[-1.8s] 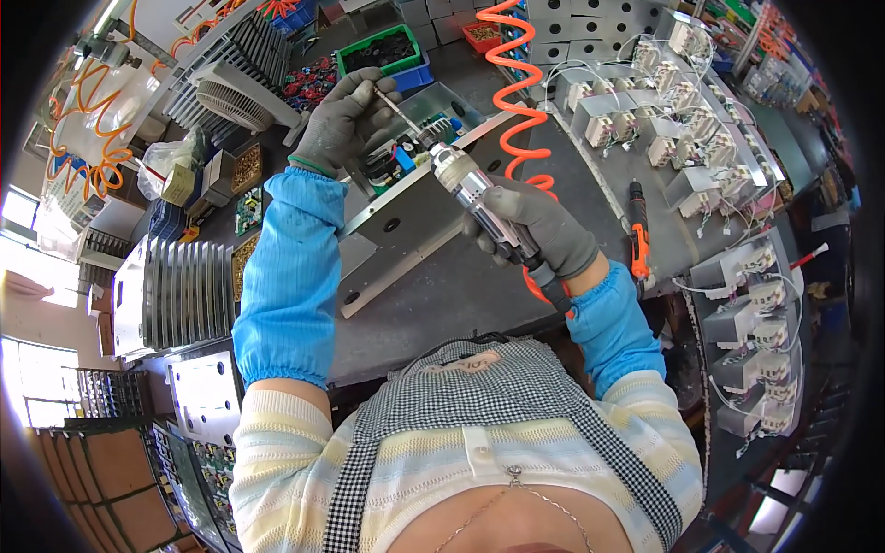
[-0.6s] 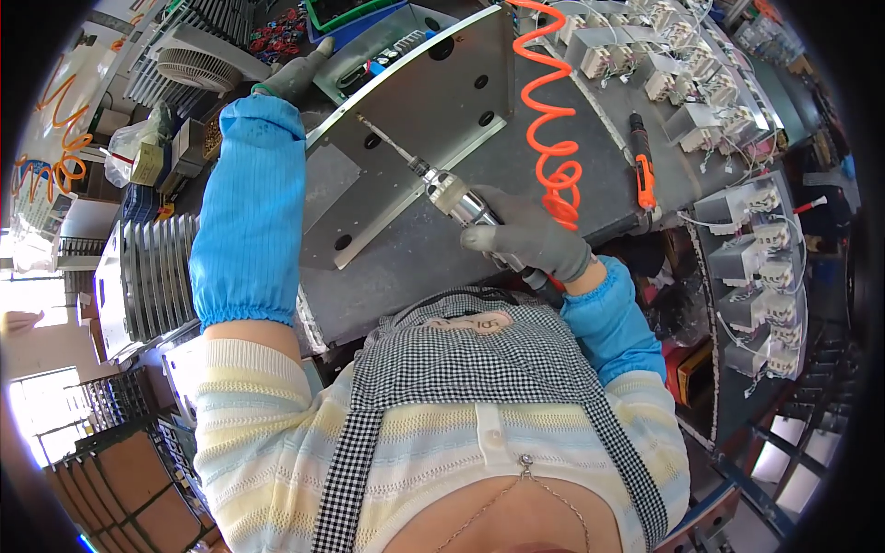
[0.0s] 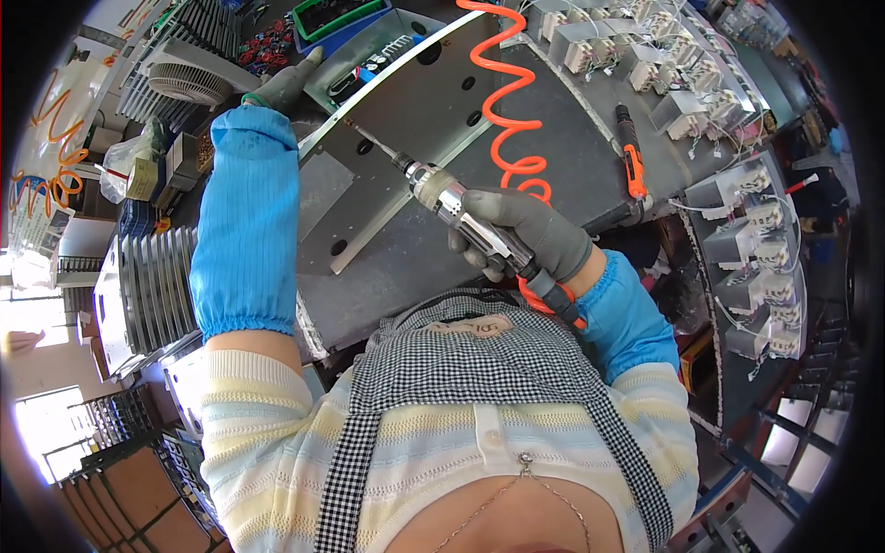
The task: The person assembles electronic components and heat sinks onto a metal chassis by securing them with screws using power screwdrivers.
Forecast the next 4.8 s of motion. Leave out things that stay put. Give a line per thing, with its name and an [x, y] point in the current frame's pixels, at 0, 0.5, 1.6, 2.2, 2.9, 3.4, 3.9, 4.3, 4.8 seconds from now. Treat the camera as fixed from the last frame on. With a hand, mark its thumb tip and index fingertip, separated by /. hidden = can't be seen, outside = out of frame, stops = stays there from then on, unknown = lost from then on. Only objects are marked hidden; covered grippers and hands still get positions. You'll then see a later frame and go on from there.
silver pneumatic screwdriver: [463, 212] [508, 225] [538, 89] stops
metal chassis plate with green circuit board: [394, 138] [392, 135] [398, 132] [407, 183] [417, 174] [397, 182] [397, 182] [404, 186] [341, 127]
aluminium heat sink with modules and white wire: outside outside outside outside hidden [519, 7] [351, 275] [304, 383] [324, 311]
left hand: [319, 51]/[335, 73] [323, 54]/[343, 73] [373, 80]/[363, 69] [427, 228]/[426, 189] [460, 221]/[439, 161] [567, 82]/[465, 17] [377, 305]/[344, 295] [342, 379]/[312, 372] [360, 321]/[331, 304]
right hand: [466, 199]/[453, 223] [529, 226]/[502, 228] [592, 5]/outside outside unknown

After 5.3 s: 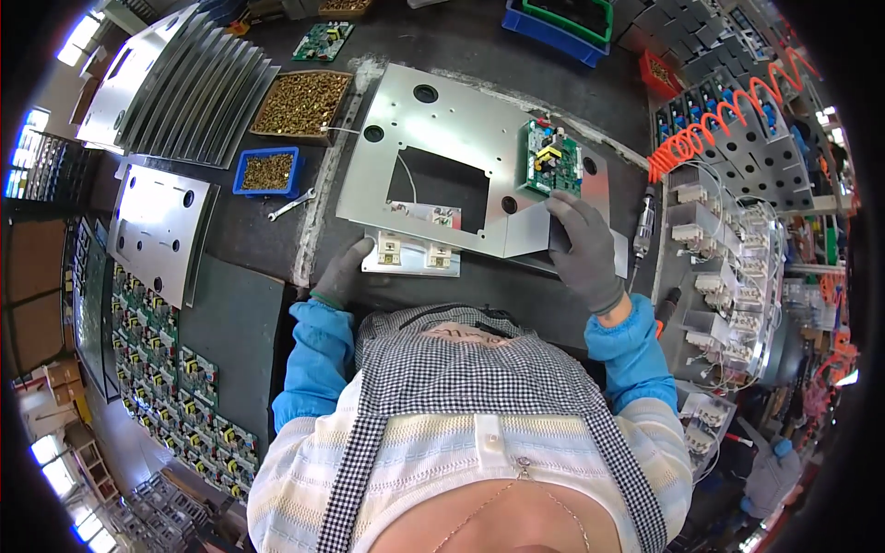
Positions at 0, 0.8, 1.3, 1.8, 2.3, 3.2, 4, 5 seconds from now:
metal chassis plate with green circuit board: [484, 163] [474, 172] [459, 208] [463, 205] [467, 207] [489, 213] stops
aluminium heat sink with modules and white wire: [415, 241] [439, 238] stops
left hand: [369, 245]/[376, 235] [453, 181]/[449, 191] [330, 215]/[323, 208] [349, 230]/[331, 226] [357, 241]/[352, 232] [382, 232]/[380, 226] stops
right hand: [559, 239]/[553, 202] [527, 237]/[520, 206] [503, 250]/[490, 225] [501, 273]/[490, 242] [596, 237]/[583, 233] [608, 252]/[601, 236] stops

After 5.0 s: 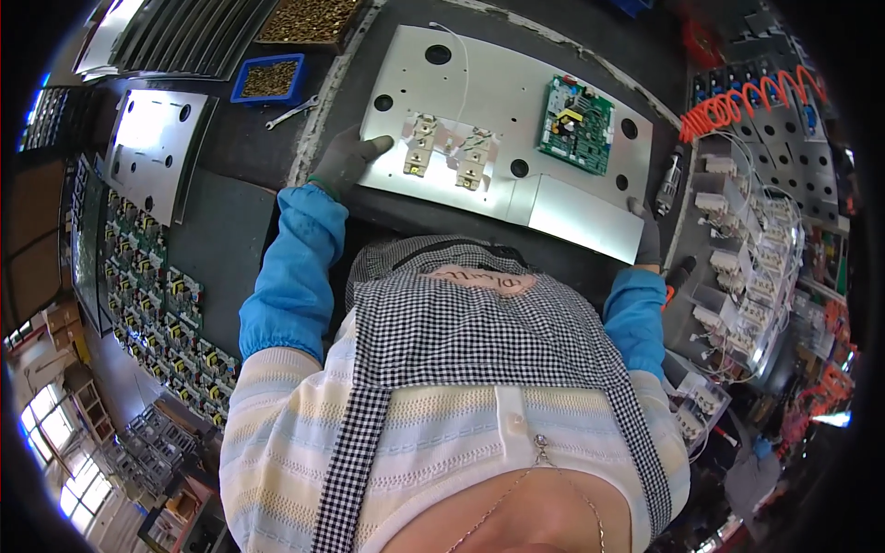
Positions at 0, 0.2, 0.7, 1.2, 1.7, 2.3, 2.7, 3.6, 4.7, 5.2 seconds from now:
metal chassis plate with green circuit board: [509, 135] [511, 136] [509, 137] [510, 138] [512, 138] [515, 139] [514, 141] [524, 134] [513, 158] [510, 145]
handful of brass screws: hidden hidden hidden hidden hidden hidden hidden hidden [306, 10] [388, 83]
left hand: [391, 141]/[389, 134] [391, 141]/[388, 134] [392, 140]/[389, 133] [390, 140]/[388, 133] [391, 141]/[388, 133] [392, 141]/[390, 132] [393, 141]/[390, 131] [398, 142]/[399, 131] [311, 1]/[309, 1] [375, 66]/[396, 67]
right hand: [631, 202]/[624, 189] [633, 203]/[625, 189] [634, 203]/[627, 188] [634, 204]/[626, 187] [633, 206]/[627, 189] [635, 207]/[629, 190] [634, 208]/[629, 192] [384, 224]/[385, 208] [379, 209]/[382, 208] [371, 212]/[375, 206]

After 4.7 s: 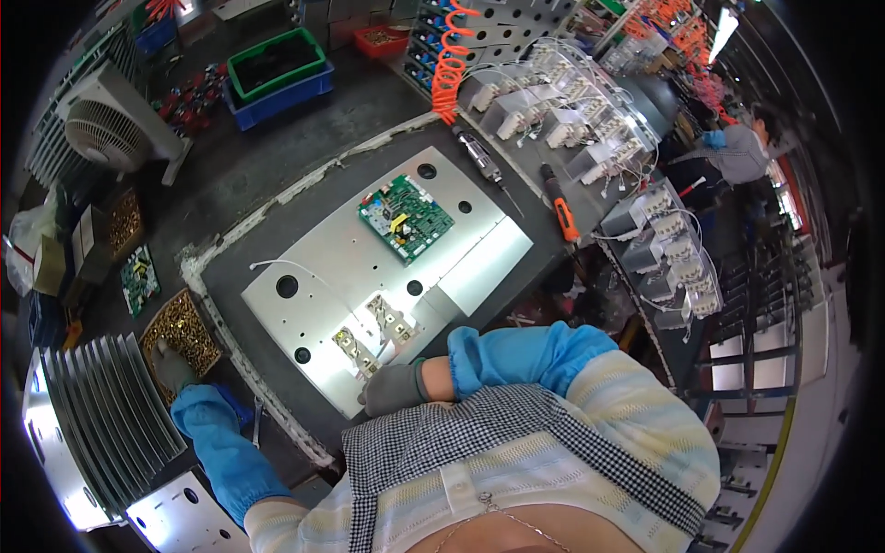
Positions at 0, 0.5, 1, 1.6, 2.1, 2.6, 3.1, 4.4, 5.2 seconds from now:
silver pneumatic screwdriver: [481, 160] [481, 160] [481, 160] [471, 147] [452, 119] [304, 238] [323, 234] [277, 331] [323, 261]
handful of brass screws: [165, 348] [282, 344] [323, 355] [318, 363] [315, 362] [325, 359] [325, 364] stops
left hand: [160, 340]/[157, 340] [262, 344]/[272, 328] [301, 350]/[301, 337] [295, 354]/[301, 341] [293, 355]/[298, 342] [289, 355]/[305, 350] [294, 353]/[302, 332] [300, 357]/[310, 352] [295, 359]/[304, 349]
right hand: [380, 411]/[379, 408] [378, 418]/[374, 412] [417, 352]/[397, 343] [474, 169]/[476, 158] [405, 180]/[379, 133] [283, 293]/[268, 255] [304, 251]/[297, 235] [282, 369]/[257, 344] [297, 312]/[280, 272]

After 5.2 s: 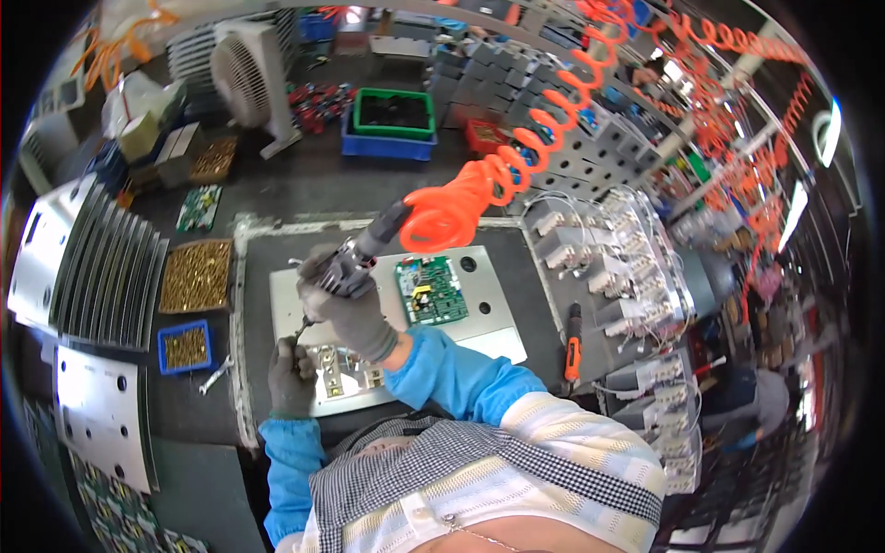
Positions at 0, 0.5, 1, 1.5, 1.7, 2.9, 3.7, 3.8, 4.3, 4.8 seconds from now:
silver pneumatic screwdriver: [348, 265] [357, 267] [371, 254] [436, 233] [477, 271] [433, 363] [485, 328] [486, 328] [492, 299] [444, 283]
handful of brass screws: [301, 364] [304, 360] [308, 360] [301, 351] [304, 357] [305, 358] [386, 418] [387, 417] [389, 407] [388, 407]
left hand: [284, 342]/[295, 341] [277, 339]/[292, 335] [294, 339]/[301, 334] [283, 335]/[298, 326] [289, 343]/[299, 329] [295, 335]/[300, 328] [374, 386]/[390, 393] [377, 385]/[391, 391] [385, 384]/[399, 387] [381, 387]/[393, 380]
right hand: [308, 292]/[315, 257] [316, 286]/[329, 252] [335, 266]/[344, 248] [403, 239]/[407, 224] [441, 289]/[439, 256] [399, 389]/[395, 363] [461, 339]/[454, 303] [460, 337]/[455, 303] [461, 300]/[464, 271] [412, 292]/[421, 264]

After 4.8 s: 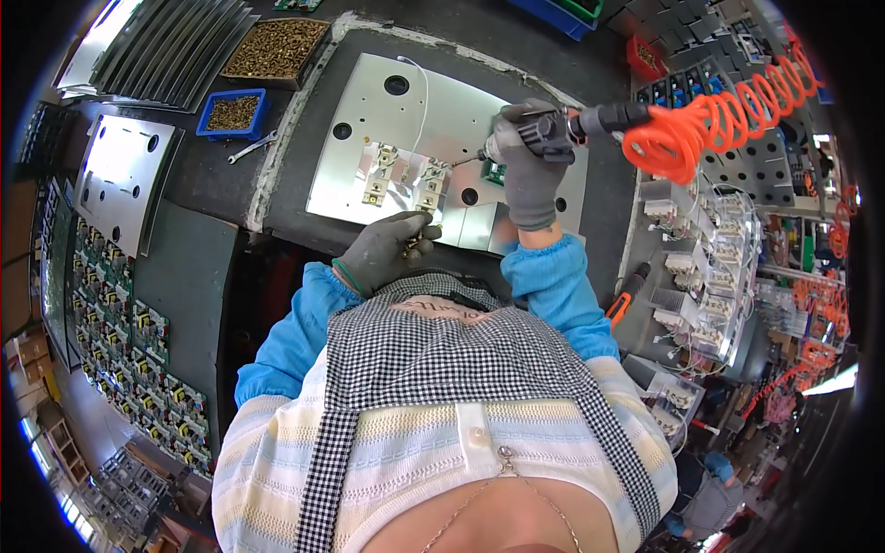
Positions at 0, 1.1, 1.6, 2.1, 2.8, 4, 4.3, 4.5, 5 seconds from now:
silver pneumatic screwdriver: [542, 135] [549, 164] [505, 154] [396, 137] [326, 152] [343, 151] [342, 176] [340, 159] [335, 175]
handful of brass screws: [412, 245] [403, 241] [383, 237] [370, 252] [370, 253] hidden hidden hidden hidden
left hand: [415, 219]/[433, 219] [399, 201]/[418, 216] [367, 202]/[398, 217] [374, 227]/[383, 236] [376, 232]/[380, 242] [296, 59]/[303, 56] [358, 119]/[348, 105] [358, 127]/[344, 113] [354, 125]/[342, 117]
right hand: [502, 125]/[527, 103] [513, 156]/[523, 121] [464, 148]/[478, 115] [339, 170]/[347, 128] [303, 205]/[296, 166] [311, 199]/[302, 158] [310, 211]/[296, 166] [310, 201]/[297, 158] [308, 212]/[291, 173]

